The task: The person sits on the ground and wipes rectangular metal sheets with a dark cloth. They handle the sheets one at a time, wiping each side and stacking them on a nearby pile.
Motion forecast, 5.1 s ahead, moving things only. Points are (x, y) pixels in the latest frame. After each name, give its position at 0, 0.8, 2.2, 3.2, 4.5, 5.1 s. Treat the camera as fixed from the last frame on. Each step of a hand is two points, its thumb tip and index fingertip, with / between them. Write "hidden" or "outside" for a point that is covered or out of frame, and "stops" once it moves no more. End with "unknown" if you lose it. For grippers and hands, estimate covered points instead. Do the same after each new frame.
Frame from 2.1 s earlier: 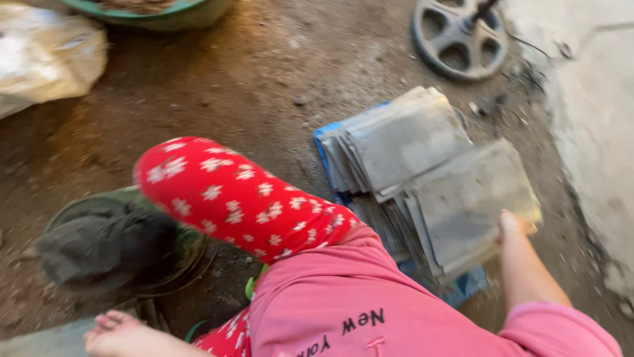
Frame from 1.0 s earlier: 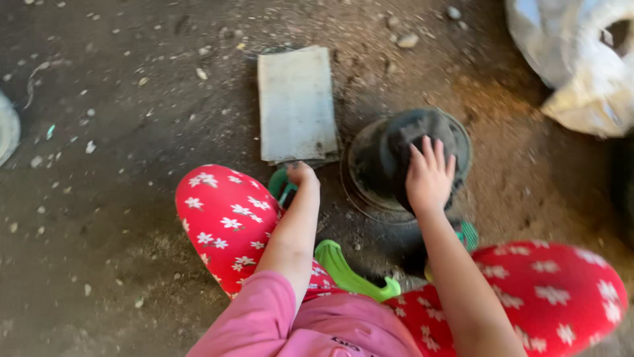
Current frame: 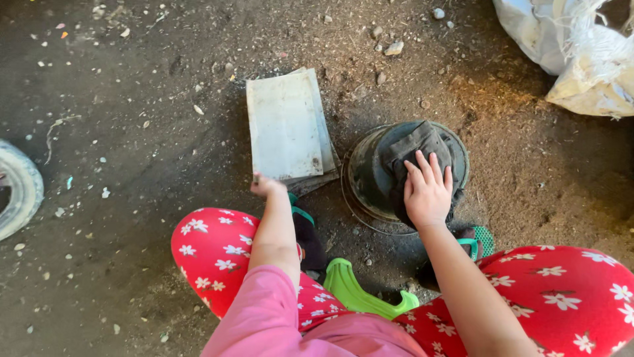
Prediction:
dark cloth: (418, 159) (418, 151) (368, 171) (383, 137) (602, 151) (614, 143)
rectangular metal sheet: (285, 126) (318, 101) (423, 162) (418, 167) (406, 162) (416, 151)
left hand: (256, 166)/(257, 168) (272, 94)/(277, 73) (335, 166)/(335, 157) (340, 152)/(336, 161) (329, 156)/(327, 163) (428, 151)/(413, 171)
right hand: (409, 176)/(407, 163) (404, 168)/(404, 155) (344, 199)/(340, 176) (380, 157)/(369, 144) (591, 162)/(615, 124) (623, 148)/outside

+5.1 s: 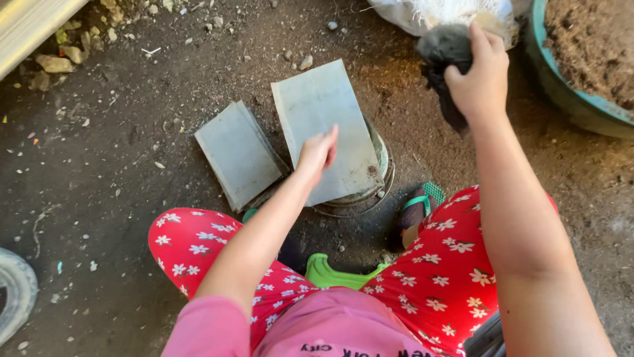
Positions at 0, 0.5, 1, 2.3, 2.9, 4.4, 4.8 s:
dark cloth: (448, 67) (490, 79) (452, 65) (384, 80) (363, 101) (350, 144) (428, 107)
rectangular metal sheet: (325, 131) (331, 136) (343, 131) (335, 162) (331, 162) (320, 154) (319, 148)
left hand: (335, 127)/(332, 149) outside (308, 116)/(274, 87) (287, 184)/(279, 183) (288, 176)/(280, 177) (270, 187)/(265, 187) (268, 169)/(267, 167)
right hand: (456, 69)/(476, 20) (486, 58)/(471, 35) (456, 58)/(453, 25) (370, 87)/(372, 77) (365, 114)/(355, 105) (340, 168)/(328, 155) (431, 102)/(425, 81)

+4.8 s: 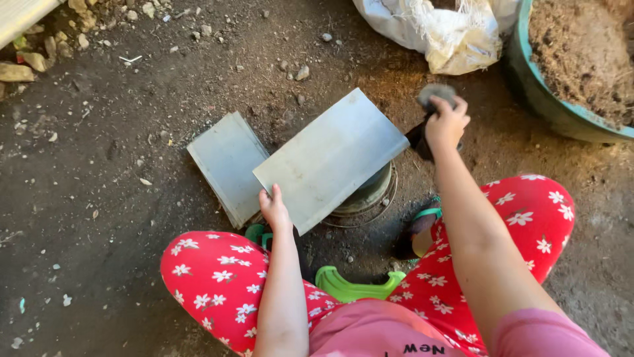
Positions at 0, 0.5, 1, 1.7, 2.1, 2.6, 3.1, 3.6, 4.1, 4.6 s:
dark cloth: (434, 117) (293, 98) (445, 135) (346, 158) (422, 139) (451, 134) (308, 176) (454, 136) (321, 146) (415, 118)
rectangular metal sheet: (331, 159) (347, 135) (335, 139) (315, 62) (337, 102) (340, 156) (353, 153) (344, 165) (344, 164) (352, 169)
left hand: (273, 182)/(271, 179) (271, 139)/(267, 133) (263, 152)/(265, 157) (263, 150)/(260, 141) (294, 156)/(294, 154) (282, 193)/(287, 172) (288, 183)/(291, 178) (287, 191)/(289, 190) (286, 194)/(291, 191) (293, 188)/(298, 191)
right hand: (436, 112)/(431, 93) (320, 131)/(287, 111) (452, 116)/(449, 93) (352, 137)/(348, 132) (449, 134)/(455, 103) (476, 129)/(490, 95) (298, 188)/(284, 176) (436, 127)/(434, 115) (308, 164)/(293, 153) (411, 125)/(404, 107)

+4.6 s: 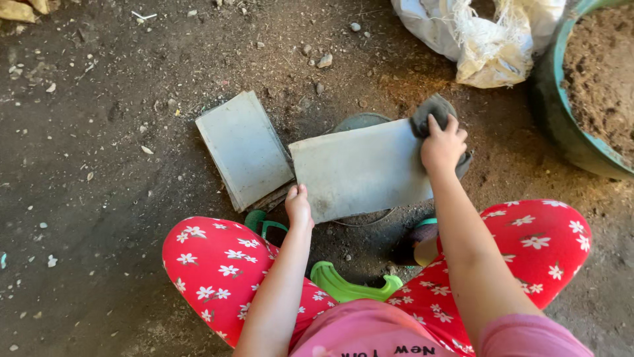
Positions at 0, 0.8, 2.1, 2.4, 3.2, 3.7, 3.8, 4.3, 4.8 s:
dark cloth: (438, 127) (467, 128) (482, 123) (437, 117) (374, 130) (458, 104) (437, 101) (426, 148) (477, 128)
rectangular metal sheet: (365, 169) (359, 147) (343, 160) (348, 138) (362, 172) (361, 165) (362, 163) (349, 160) (336, 133)
left hand: (301, 179)/(307, 183) (371, 165)/(373, 180) (313, 135)/(271, 129) (293, 155)/(284, 156) (295, 180)/(289, 182) (292, 181)/(290, 186) (294, 180)/(292, 185) (292, 176)/(291, 186) (274, 157)/(276, 153)
right hand: (433, 134)/(428, 114) (483, 125)/(473, 91) (490, 115)/(485, 87) (446, 117)/(432, 91) (365, 142)/(355, 125) (459, 104)/(457, 82) (438, 115)/(428, 96) (412, 169)/(410, 151) (497, 113)/(499, 89)

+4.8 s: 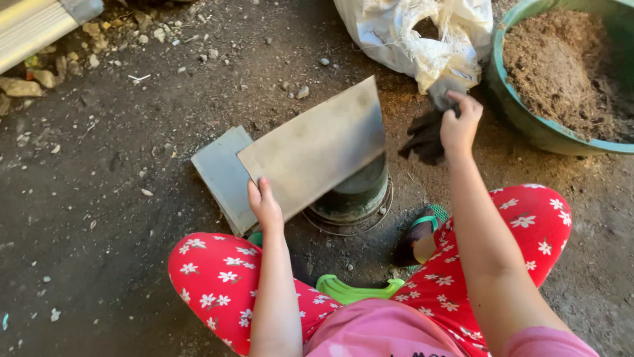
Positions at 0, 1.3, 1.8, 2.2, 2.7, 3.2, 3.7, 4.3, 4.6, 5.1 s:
dark cloth: (436, 124) hidden (359, 160) (359, 160) (359, 160) (359, 160) (363, 147) (366, 152) (360, 148) (403, 139)
rectangular metal sheet: (317, 149) (356, 103) outside outside outside hidden hidden hidden hidden hidden
rectangular metal sheet: (224, 178) (224, 178) (224, 178) (224, 178) (224, 178) (224, 178) (228, 179) (235, 178) (227, 157) (309, 112)
left hand: (263, 177)/(266, 175) (299, 181)/(303, 169) (287, 170)/(287, 162) (283, 167)/(286, 158) (272, 175)/(269, 168) (288, 207)/(283, 209) (236, 229)/(227, 232) (232, 221)/(234, 224) (196, 179)/(201, 183) (257, 152)/(255, 153)
right hand: (450, 110)/(447, 90) (394, 130)/(386, 121) outside outside outside (371, 179)/(369, 154) (341, 173)/(341, 160) (341, 177)/(340, 162) (335, 172)/(335, 153) (405, 138)/(411, 116)

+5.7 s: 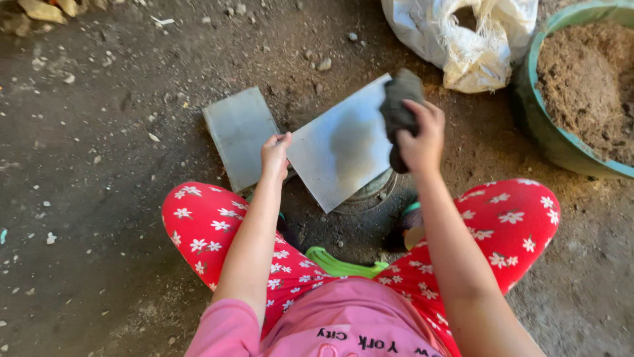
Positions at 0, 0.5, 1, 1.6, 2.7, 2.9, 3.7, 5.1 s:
dark cloth: (401, 114) (359, 136) (386, 83) (423, 110) (493, 86) (497, 74) (397, 78) (342, 144)
rectangular metal sheet: (342, 144) (348, 168) (349, 166) (351, 159) (360, 136) (348, 145) (335, 153) (349, 149)
left hand: (288, 129)/(290, 135) (285, 154)/(291, 158) (288, 156)/(292, 157) (283, 158)/(287, 155) (399, 24)/(399, 9) (373, 114)/(368, 76) (271, 153)/(270, 163) (284, 165)/(280, 174)
right hand: (407, 132)/(408, 105) (355, 163)/(347, 144) (393, 107)/(383, 90) (419, 113)/(415, 96) (489, 73)/(491, 42) (501, 75)/(507, 44) (403, 97)/(396, 68) (327, 167)/(324, 152)

